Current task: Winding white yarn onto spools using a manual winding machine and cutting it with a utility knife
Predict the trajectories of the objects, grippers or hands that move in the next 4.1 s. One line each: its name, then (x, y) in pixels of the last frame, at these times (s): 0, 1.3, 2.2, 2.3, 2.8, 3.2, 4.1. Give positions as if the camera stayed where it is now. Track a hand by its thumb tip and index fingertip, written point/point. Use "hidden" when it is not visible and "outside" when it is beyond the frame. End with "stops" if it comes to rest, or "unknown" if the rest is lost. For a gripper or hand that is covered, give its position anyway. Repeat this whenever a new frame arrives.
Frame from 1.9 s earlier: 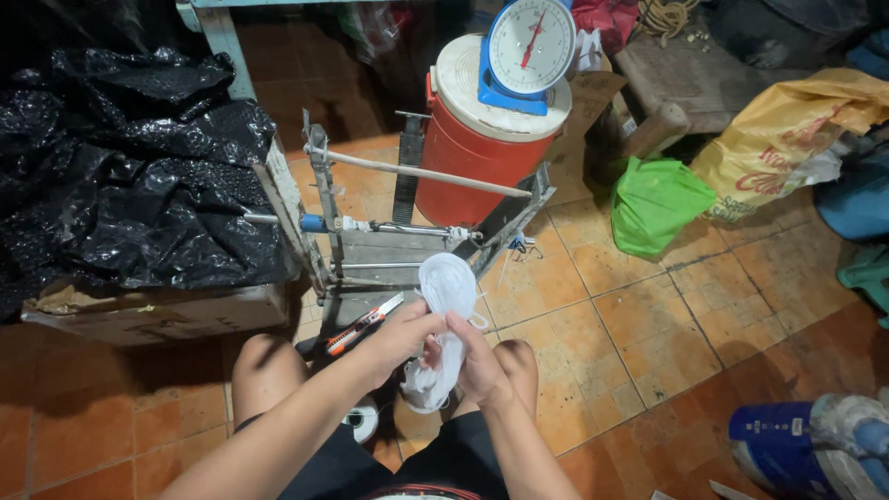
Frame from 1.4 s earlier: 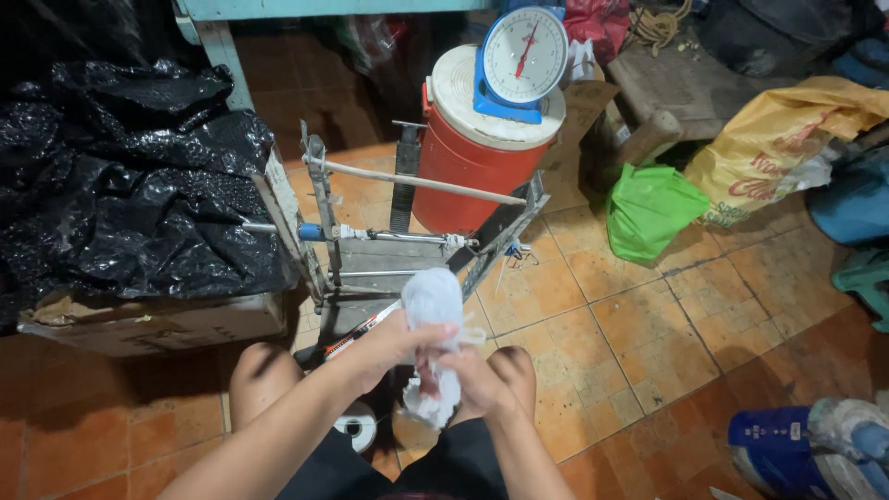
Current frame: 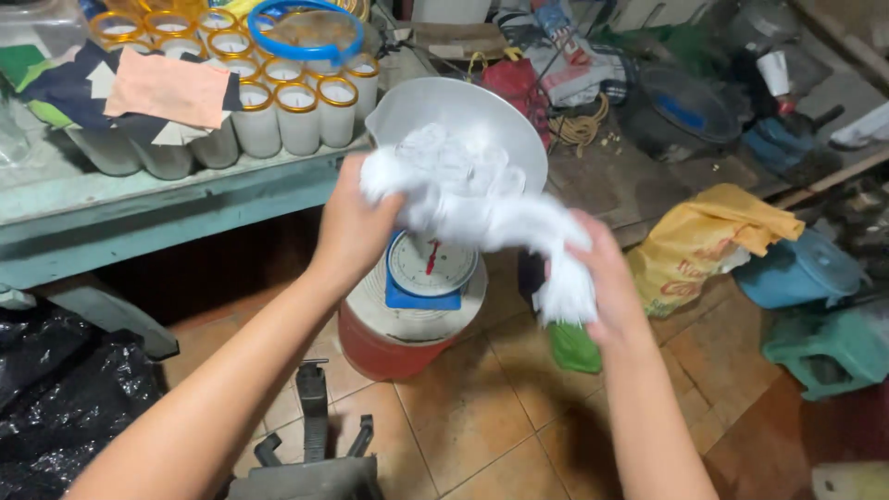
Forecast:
white yarn bundle: (486, 219) (466, 178) (466, 178) (466, 178) (466, 178) hidden hidden
manual yarn winding machine: (306, 481) (306, 481) (306, 481) (306, 481) (306, 481) outside outside
left hand: (402, 194)/(382, 167) (397, 286)/(406, 276) (315, 499)/(337, 486) outside outside outside outside
right hand: (561, 246)/(569, 217) (475, 330)/(475, 320) (511, 491)/(506, 477) outside outside outside outside

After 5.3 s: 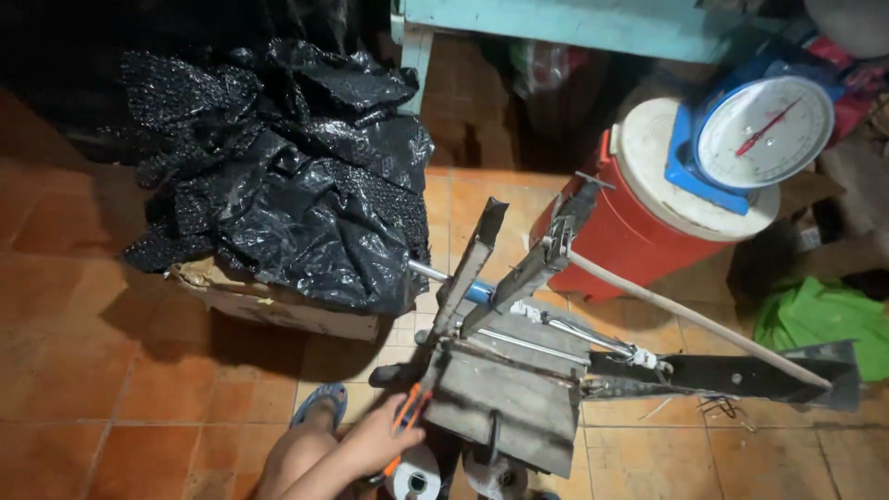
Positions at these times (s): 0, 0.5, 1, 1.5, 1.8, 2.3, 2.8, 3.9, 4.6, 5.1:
orange and black utility knife: (408, 414) (383, 497) (393, 380) (407, 474) outside outside outside (401, 495) (386, 410) (345, 266)
white yarn cone with green core: (414, 478) (414, 478) (414, 478) (414, 478) (414, 478) (414, 478) (414, 478) (414, 478) (416, 471) outside
left hand: (422, 433)/(415, 405) outside/(383, 455) (405, 386)/(403, 379) (405, 487)/(399, 454) outside outside outside outside/(409, 478) (389, 408)/(390, 388) (352, 302)/(333, 275)

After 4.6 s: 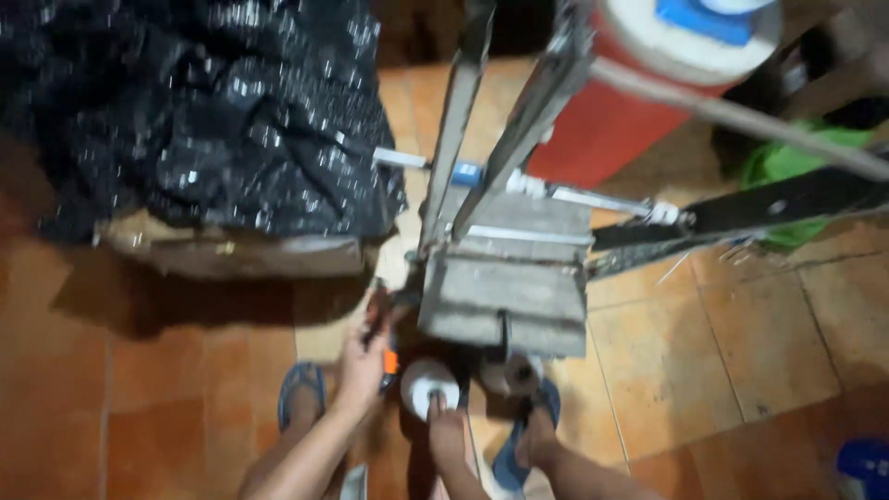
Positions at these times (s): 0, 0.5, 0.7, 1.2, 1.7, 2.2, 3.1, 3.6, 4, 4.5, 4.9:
orange and black utility knife: (381, 333) (300, 193) stops
white yarn cone with green core: (429, 389) (435, 420) (441, 425) outside (615, 404) (647, 443) (821, 499) outside outside (576, 493) (497, 394)
left hand: (385, 332)/(381, 312) (320, 234)/(291, 208) (337, 268)/(305, 242) (447, 429)/(506, 423) outside outside (429, 488)/(417, 388) (465, 479)/outside outside outside (465, 377)/(461, 371)
right hand: (441, 420)/(435, 395) (439, 434)/(446, 420) (439, 436)/(456, 416) outside/(573, 474) outside/(701, 427) outside/(747, 474) outside outside outside outside (560, 492)/(600, 448)

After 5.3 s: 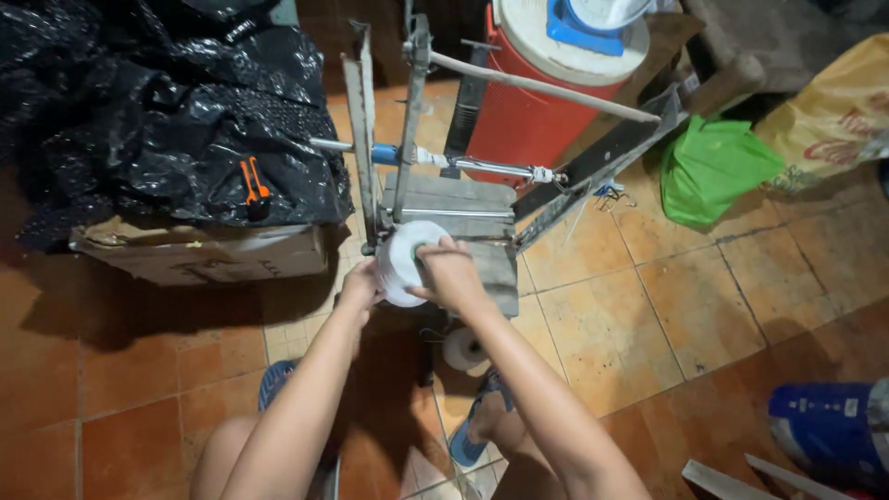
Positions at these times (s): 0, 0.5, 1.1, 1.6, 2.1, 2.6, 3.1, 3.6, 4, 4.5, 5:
white yarn cone with pale core: (465, 349) (465, 349) (465, 349) (465, 358) (464, 408) outside outside (533, 456) (547, 423) (542, 429) (473, 377)
left hand: (376, 271)/(381, 257) (421, 251)/(421, 239) (447, 355)/(459, 348) (452, 363)/(463, 359) (439, 376)/(438, 356) (413, 426)/(455, 427) (426, 394)/(429, 389) (480, 428)/(468, 405) (263, 306)/(259, 322) (428, 423)/(421, 389) (409, 380)/(412, 351)
right hand: (411, 292)/(421, 262) (418, 288)/(425, 258) (462, 373)/(472, 375) (467, 379)/(463, 379) (474, 396)/(478, 393) (485, 474)/(474, 434) outside (555, 494)/(593, 458) (566, 449)/(608, 438) (571, 454)/(592, 441) (547, 474)/(552, 461)

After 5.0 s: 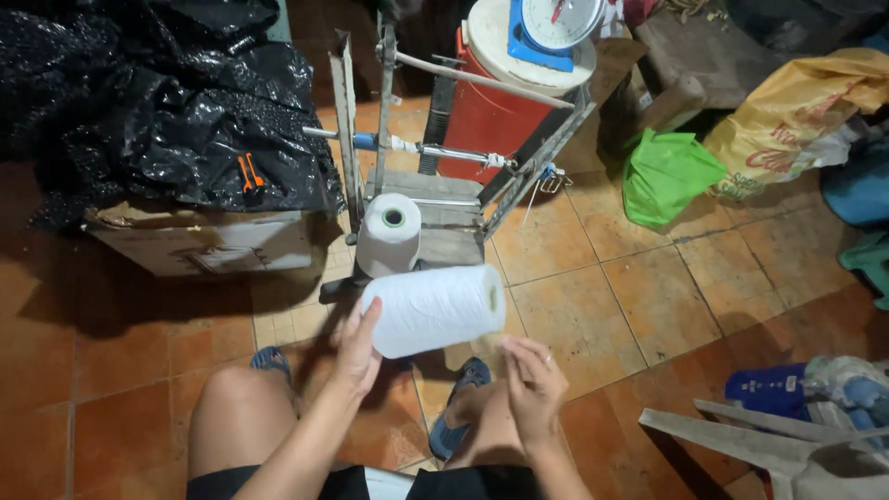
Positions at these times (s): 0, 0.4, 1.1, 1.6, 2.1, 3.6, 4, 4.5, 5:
white yarn cone with green core: (389, 233) (389, 233) (389, 233) (389, 233) (389, 233) (389, 233) (391, 232) (359, 194) (359, 194)
white yarn cone with pale core: (432, 310) (430, 317) (432, 318) (467, 300) (452, 387) (448, 235) (449, 228) (423, 193) (423, 193)
manual yarn winding machine: (433, 224) (433, 224) (433, 224) (433, 224) (433, 224) (433, 224) (433, 224) (425, 197) (388, 167)
left hand: (378, 304)/(382, 290) (377, 304)/(376, 283) (384, 311)/(371, 272) (449, 367)/(444, 335) (437, 295)/(430, 308) (444, 265)/(443, 268) (401, 252)/(401, 209) (371, 120)/(348, 102) (311, 93)/(293, 86)
right hand: (488, 374)/(490, 362) (490, 338)/(509, 310) (482, 343)/(495, 309) (516, 328)/(510, 303) (492, 367)/(488, 344) (441, 236)/(459, 219) (445, 237)/(460, 216) (511, 155)/(549, 166) (459, 110)/(495, 116)

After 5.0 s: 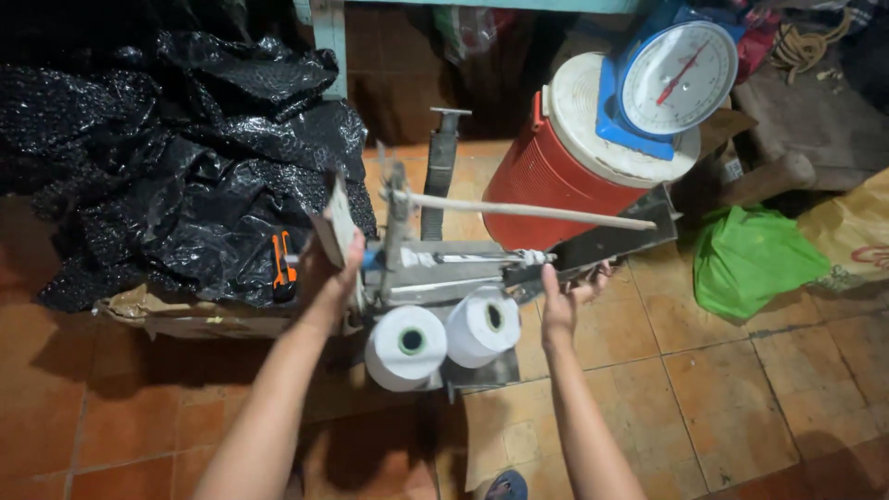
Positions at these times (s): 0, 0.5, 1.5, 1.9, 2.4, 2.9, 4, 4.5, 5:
orange and black utility knife: (283, 265) (283, 265) (367, 452) (827, 493) outside outside hidden hidden hidden
manual yarn winding machine: (444, 294) (432, 294) (460, 282) (460, 282) (460, 282) (460, 282) hidden hidden hidden
left hand: (364, 238)/(341, 218) (256, 240)/(247, 241) (343, 436)/(360, 448) outside/(806, 466) outside outside unknown
right hand: (550, 257)/(594, 262) (543, 279)/(589, 280) (591, 325)/(619, 307) outside/(808, 455) outside unknown

